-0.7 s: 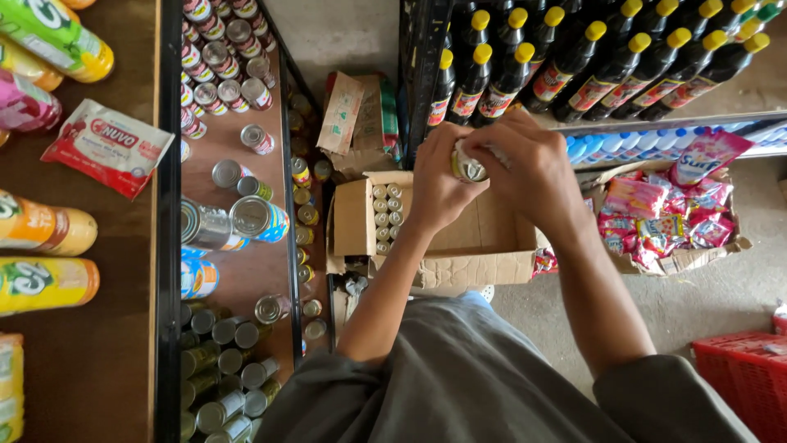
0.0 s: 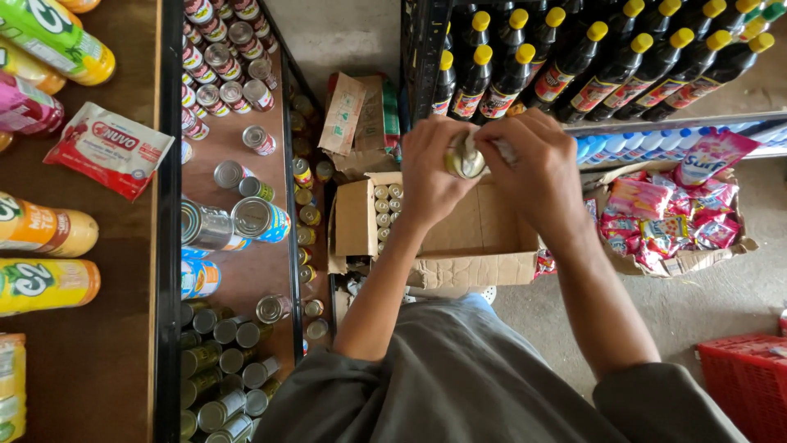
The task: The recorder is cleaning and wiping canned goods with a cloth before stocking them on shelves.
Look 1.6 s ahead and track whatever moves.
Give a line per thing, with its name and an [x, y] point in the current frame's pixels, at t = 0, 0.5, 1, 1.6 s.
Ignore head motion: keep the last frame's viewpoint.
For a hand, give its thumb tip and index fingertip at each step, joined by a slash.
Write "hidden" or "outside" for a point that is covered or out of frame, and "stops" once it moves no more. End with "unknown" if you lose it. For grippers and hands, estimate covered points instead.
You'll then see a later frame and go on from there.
white wiping cloth: [492, 150] [492, 156] [496, 175] [501, 164]
left hand: [482, 160]/[473, 133] [482, 167]/[475, 135] [472, 159]/[463, 126] [495, 174]/[485, 142]
right hand: [481, 140]/[482, 137] [469, 152]/[466, 148] [472, 173]/[477, 170] [481, 155]/[475, 156]

